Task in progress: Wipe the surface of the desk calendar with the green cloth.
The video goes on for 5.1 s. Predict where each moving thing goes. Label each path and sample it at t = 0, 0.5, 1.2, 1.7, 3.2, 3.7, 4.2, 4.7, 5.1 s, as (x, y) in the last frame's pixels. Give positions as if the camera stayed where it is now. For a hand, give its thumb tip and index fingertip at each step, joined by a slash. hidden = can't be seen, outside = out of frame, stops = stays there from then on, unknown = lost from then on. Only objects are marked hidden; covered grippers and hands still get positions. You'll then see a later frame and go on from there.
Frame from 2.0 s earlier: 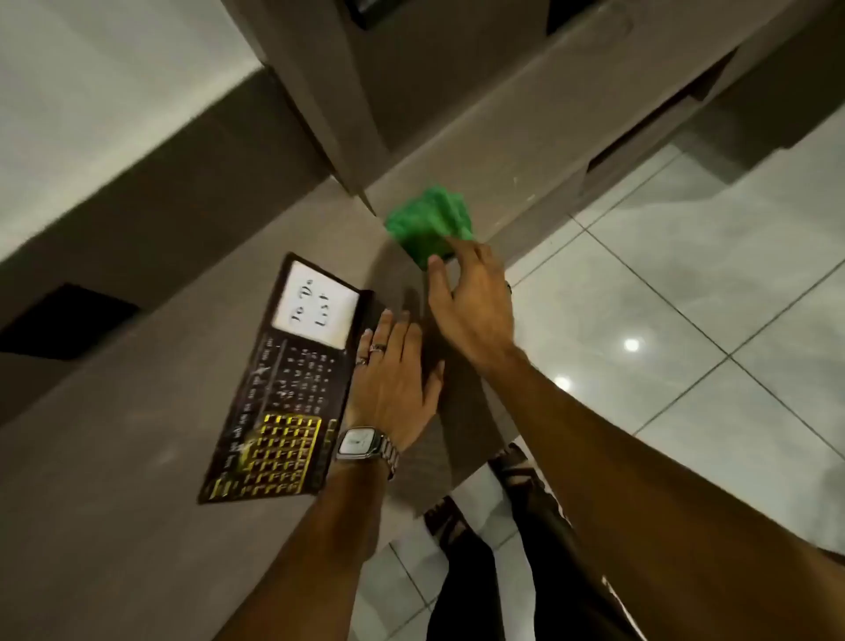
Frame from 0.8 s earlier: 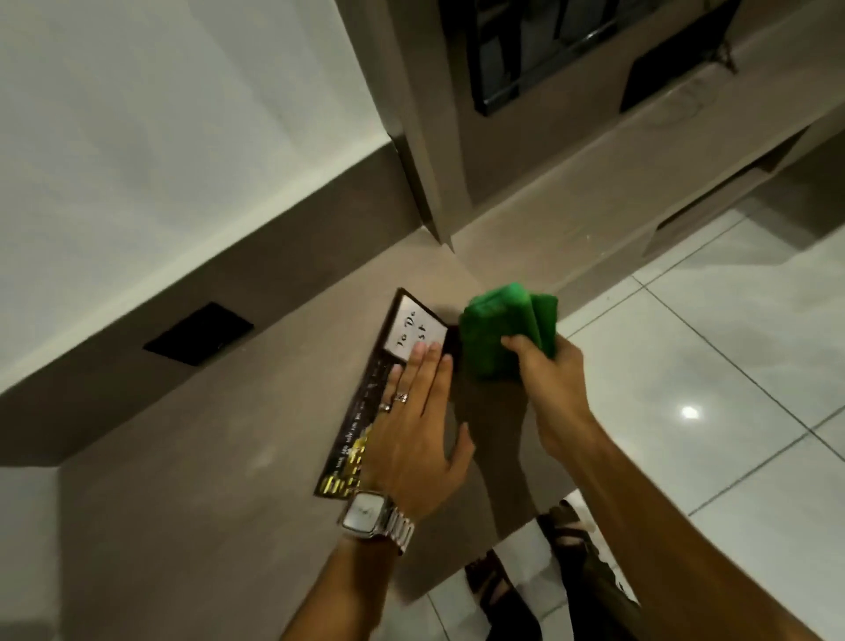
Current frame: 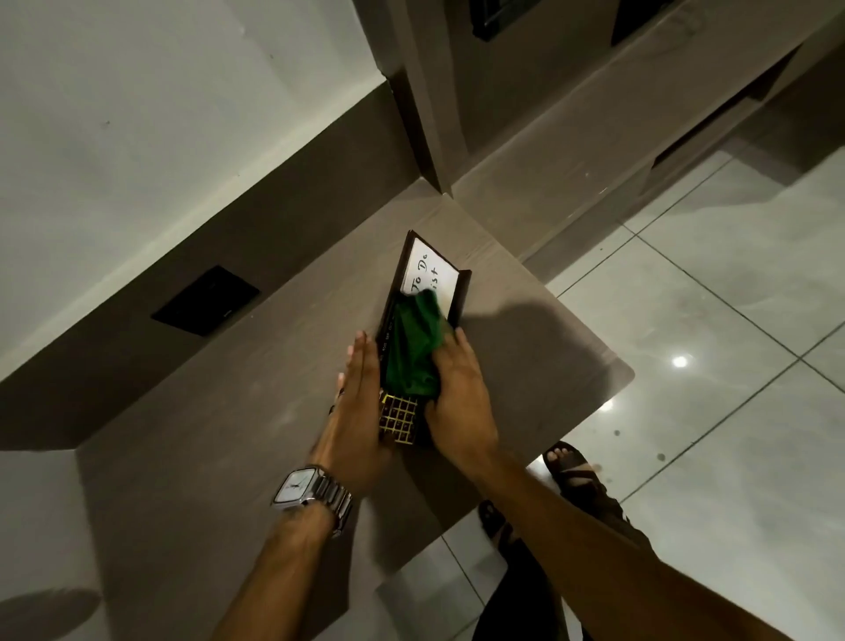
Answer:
green cloth: (415, 344) (415, 379) (442, 381) (437, 414) (411, 370) (411, 369) (455, 330) (507, 262) (468, 362)
dark desk calendar with to-do list card: (413, 344) (419, 337) (415, 341) (417, 338) (429, 328) (428, 327) (422, 338) stops
left hand: (406, 430)/(367, 334) (412, 449)/(363, 336) (408, 437)/(368, 334) (405, 432)/(367, 333) (429, 412)/(405, 343) (396, 417)/(376, 340) (414, 434)/(377, 334) (410, 426)/(379, 331) (407, 422)/(373, 331)
right hand: (431, 389)/(427, 327) (430, 411)/(408, 362) (454, 403)/(430, 365) (438, 445)/(423, 393) (415, 412)/(390, 371) (412, 420)/(386, 381) (457, 376)/(440, 324) (503, 278)/(505, 253) (476, 366)/(482, 338)

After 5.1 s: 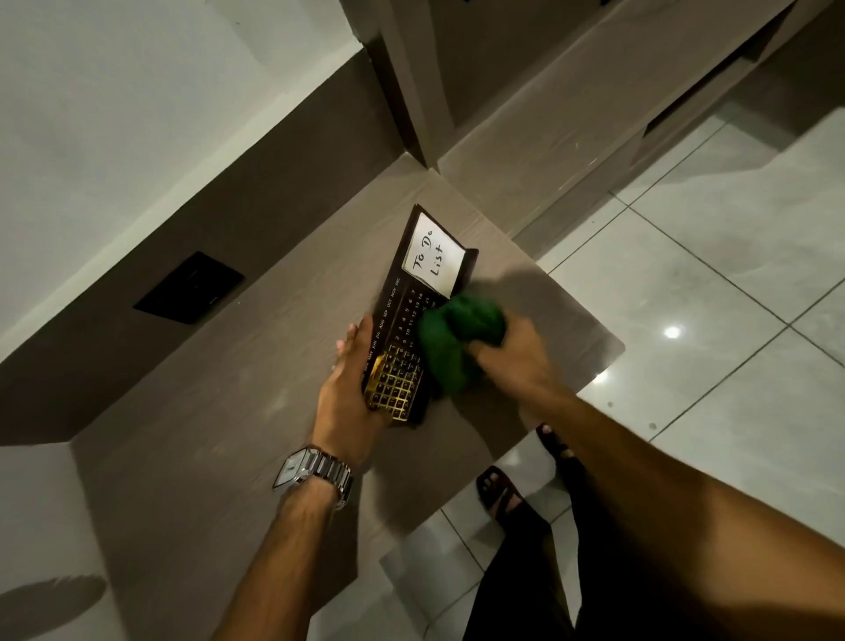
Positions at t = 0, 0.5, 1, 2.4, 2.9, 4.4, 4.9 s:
green cloth: (458, 341) (462, 279) (462, 279) (459, 317) (458, 288) (406, 342) (415, 319)
right hand: (467, 345)/(472, 316) (462, 298)/(483, 261) (459, 297)/(475, 269) (460, 356)/(461, 341) (466, 326)/(466, 297) (398, 393)/(411, 332) (422, 369)/(424, 306)

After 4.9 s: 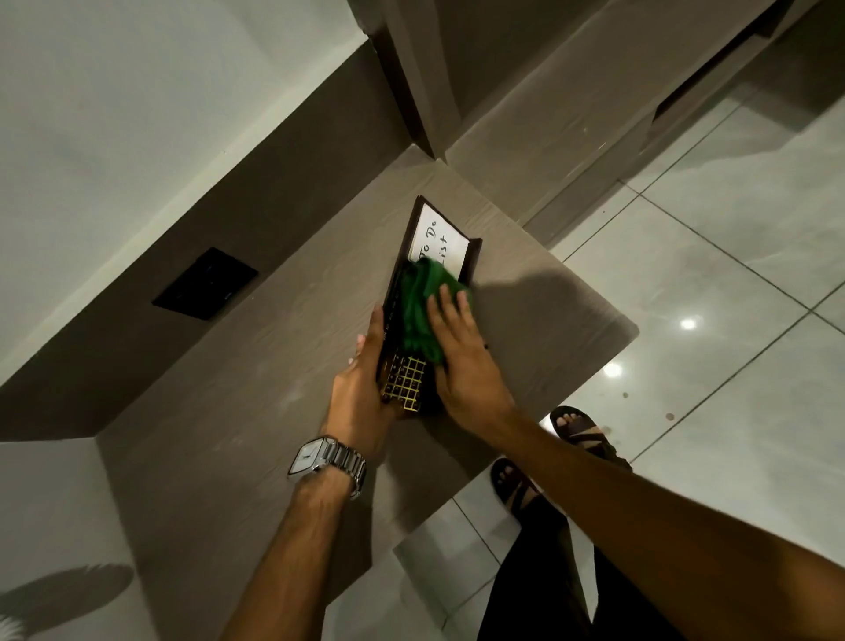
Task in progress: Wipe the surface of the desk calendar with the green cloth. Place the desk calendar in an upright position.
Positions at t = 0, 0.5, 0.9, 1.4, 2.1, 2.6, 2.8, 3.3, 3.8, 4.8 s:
green cloth: (426, 307) (420, 321) (426, 323) (421, 329) (444, 201) (428, 265) (435, 331) (449, 354) (562, 316) (487, 169)
left hand: (411, 389)/(371, 305) (399, 396)/(379, 313) (403, 395)/(380, 314) (409, 397)/(378, 307) (408, 393)/(370, 306) (412, 384)/(367, 295) (402, 383)/(369, 295) (393, 383)/(371, 297) (416, 388)/(355, 293) (555, 341)/(519, 285)
right hand: (435, 356)/(435, 293) (439, 380)/(413, 318) (416, 377)/(403, 296) (441, 354)/(398, 304) (450, 223)/(437, 182) (444, 302)/(416, 267) (443, 371)/(421, 326) (484, 379)/(436, 343) (567, 327)/(553, 286) (498, 203)/(477, 185)

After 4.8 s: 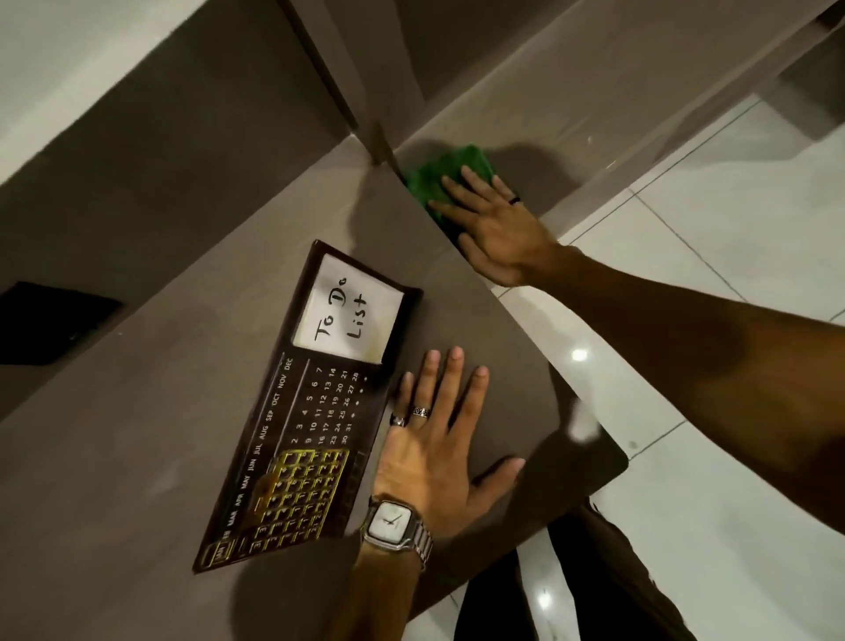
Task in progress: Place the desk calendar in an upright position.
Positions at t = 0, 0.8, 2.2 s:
dark desk calendar with to-do list card: (322, 407) (319, 386) (210, 428)
left hand: (514, 456)/(476, 365) (365, 455)/(333, 389) (32, 548)/(15, 520)
right hand: (461, 236)/(436, 203) (347, 266)/(334, 287) (268, 354)/(262, 364)

